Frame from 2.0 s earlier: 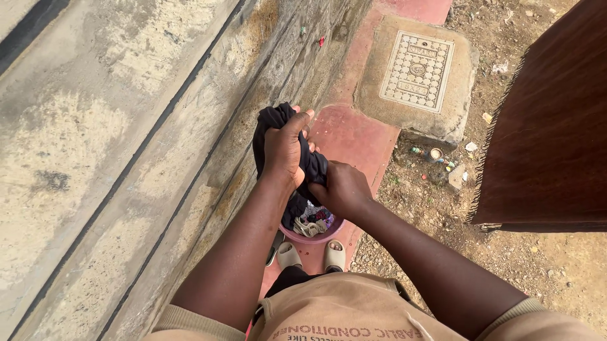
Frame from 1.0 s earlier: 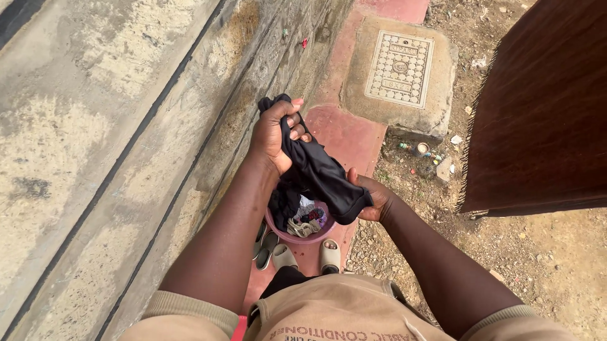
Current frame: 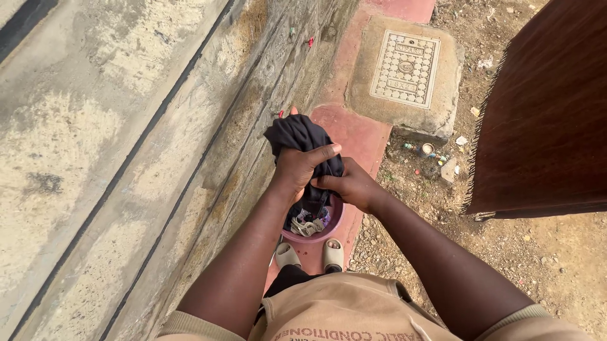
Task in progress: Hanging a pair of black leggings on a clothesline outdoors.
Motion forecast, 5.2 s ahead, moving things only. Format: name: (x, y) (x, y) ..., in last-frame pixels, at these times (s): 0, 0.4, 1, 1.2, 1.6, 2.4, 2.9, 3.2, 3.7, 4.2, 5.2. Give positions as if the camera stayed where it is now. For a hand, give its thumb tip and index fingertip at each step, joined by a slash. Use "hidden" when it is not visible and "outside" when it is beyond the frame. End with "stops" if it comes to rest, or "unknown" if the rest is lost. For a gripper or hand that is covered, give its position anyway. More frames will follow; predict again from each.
black leggings: (305, 142) (310, 165) (304, 139) (300, 134) (291, 130) (303, 162) (303, 174) (305, 171) (298, 176) (327, 148) (298, 152)
left hand: (333, 149)/(293, 111) (313, 146)/(312, 118) (323, 141)/(320, 117) (321, 140)/(312, 136) (312, 135)/(300, 135) (308, 123)/(306, 105) (312, 133)/(302, 130) (303, 133)/(294, 129) (312, 138)/(308, 136) (331, 171)/(330, 155) (265, 107)/(310, 120)
right hand: (317, 185)/(311, 177) (347, 152)/(328, 185) (307, 195)/(306, 189) (307, 201)/(312, 184) (308, 188)/(324, 168) (319, 165)/(311, 175) (303, 193)/(313, 177) (306, 190)/(321, 176) (330, 182)/(325, 205) (333, 135)/(320, 144) (310, 157)/(299, 144)

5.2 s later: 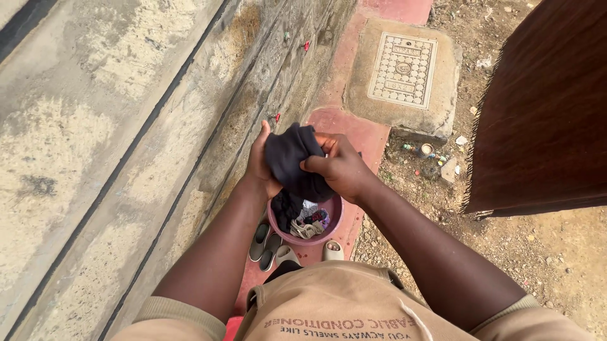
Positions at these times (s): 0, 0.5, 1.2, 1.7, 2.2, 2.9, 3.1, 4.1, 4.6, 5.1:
black leggings: (294, 161) (303, 187) (311, 172) (314, 187) (309, 156) (324, 147) (328, 135) (417, 148) (488, 147) (570, 146)
left hand: (261, 119)/(306, 129) (288, 137)/(300, 135) (286, 149)/(312, 158) (306, 145)/(309, 142) (316, 167)/(311, 132) (311, 115)/(304, 91) (347, 107)/(350, 85) (495, 116)/(500, 126) (438, 91)/(466, 114) (459, 102)/(469, 92)
right hand: (304, 165)/(293, 154) (321, 195)/(331, 211) (328, 152)/(328, 146) (326, 197)/(324, 199) (350, 129)/(336, 137) (337, 194)/(337, 172) (315, 217)/(299, 184) (508, 112)/(477, 135) outside/(599, 112) outside

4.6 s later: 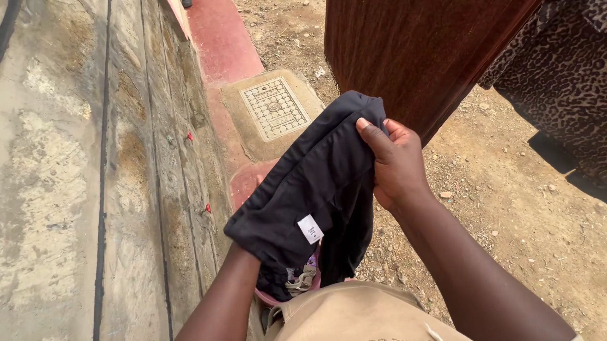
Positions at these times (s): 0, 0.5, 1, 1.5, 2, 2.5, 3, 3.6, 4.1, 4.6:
black leggings: (318, 189) (362, 148) (411, 120) (513, 95) outside outside outside outside hidden outside
left hand: (252, 179)/(291, 172) (282, 165)/(285, 152) (324, 72)/(325, 58) outside outside outside outside unknown
right hand: (360, 124)/(351, 124) (424, 99)/(423, 91) (539, 107)/(539, 92) outside outside outside unknown

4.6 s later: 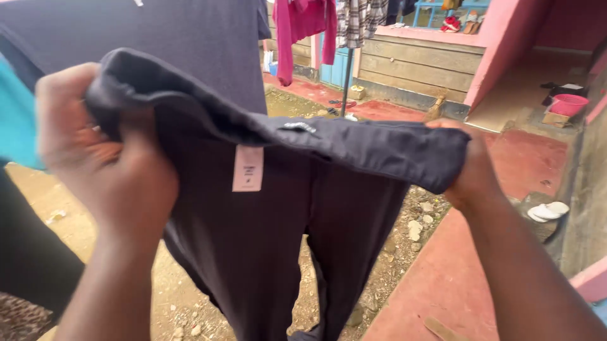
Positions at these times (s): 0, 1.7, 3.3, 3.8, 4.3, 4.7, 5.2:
black leggings: (289, 204) (293, 4) outside outside outside (214, 2) outside
left hand: (135, 100)/(119, 100) outside outside outside outside outside outside
right hand: (445, 123)/(428, 128) outside outside outside outside outside outside

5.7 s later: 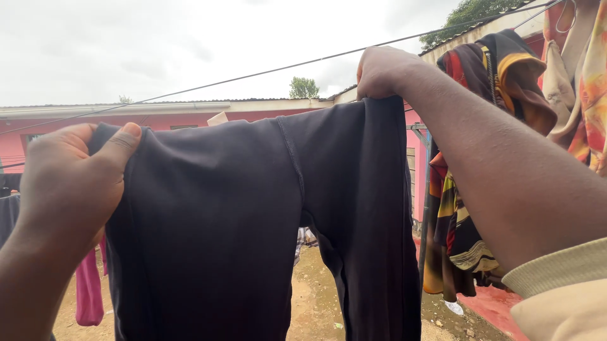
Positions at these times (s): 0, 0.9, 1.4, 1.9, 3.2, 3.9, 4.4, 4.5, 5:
black leggings: (275, 208) (259, 200) (261, 201) (251, 196) (254, 195) (260, 191) stops
white clothes peg: hidden hidden hidden hidden hidden hidden (393, 87) (375, 88) (316, 91)
red, yellow and black zippered garment: (479, 142) (451, 178) (519, 132) (488, 160) (477, 143) stops
left hand: (130, 130)/(138, 156) (135, 155)/(120, 171) (138, 138)/(123, 152) (136, 123)/(117, 163) (133, 116)/(114, 159) (129, 116)/(111, 159) (165, 110)/(150, 108) (183, 111)/(167, 106) (250, 152)/(240, 123)
right hand: (364, 103)/(367, 95) (378, 28)/(392, 52) (490, 1)/(495, 12) (451, 32)/(459, 39) (370, 71)/(375, 70) (371, 67)/(383, 69) (379, 81)/(383, 57) (364, 92)/(358, 55) (249, 70)/(227, 69)

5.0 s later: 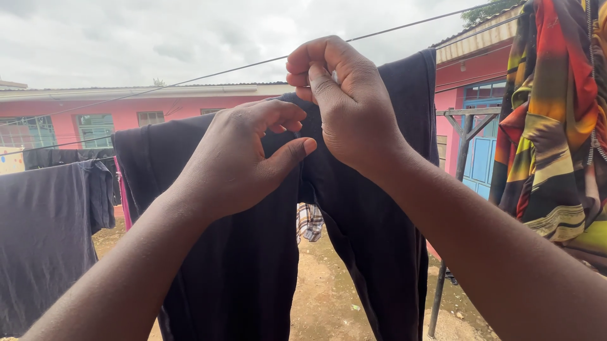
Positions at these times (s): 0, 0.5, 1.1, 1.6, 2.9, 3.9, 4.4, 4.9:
black leggings: (285, 204) (285, 204) (300, 196) (298, 202) (298, 203) (291, 205) stops
white clothes peg: (373, 84) (309, 88) (305, 85) (304, 72) hidden hidden (192, 135) (192, 135)
red, yellow and black zippered garment: (555, 133) (555, 133) (555, 133) (555, 133) (555, 133) (470, 203) (460, 190) (499, 203)
left hand: (311, 147)/(300, 118) (310, 128)/(298, 133) (277, 109)/(281, 100) (282, 112)/(284, 107) (285, 116)/(280, 122) (300, 94)/(283, 71) (412, 91)/(400, 45) (423, 60)/outside
right hand: (313, 64)/(291, 65) (294, 79)/(289, 78) (296, 63)/(306, 80) (289, 71)/(305, 86) (281, 69)/(295, 85) (447, 47)/outside (449, 56)/(474, 19) outside

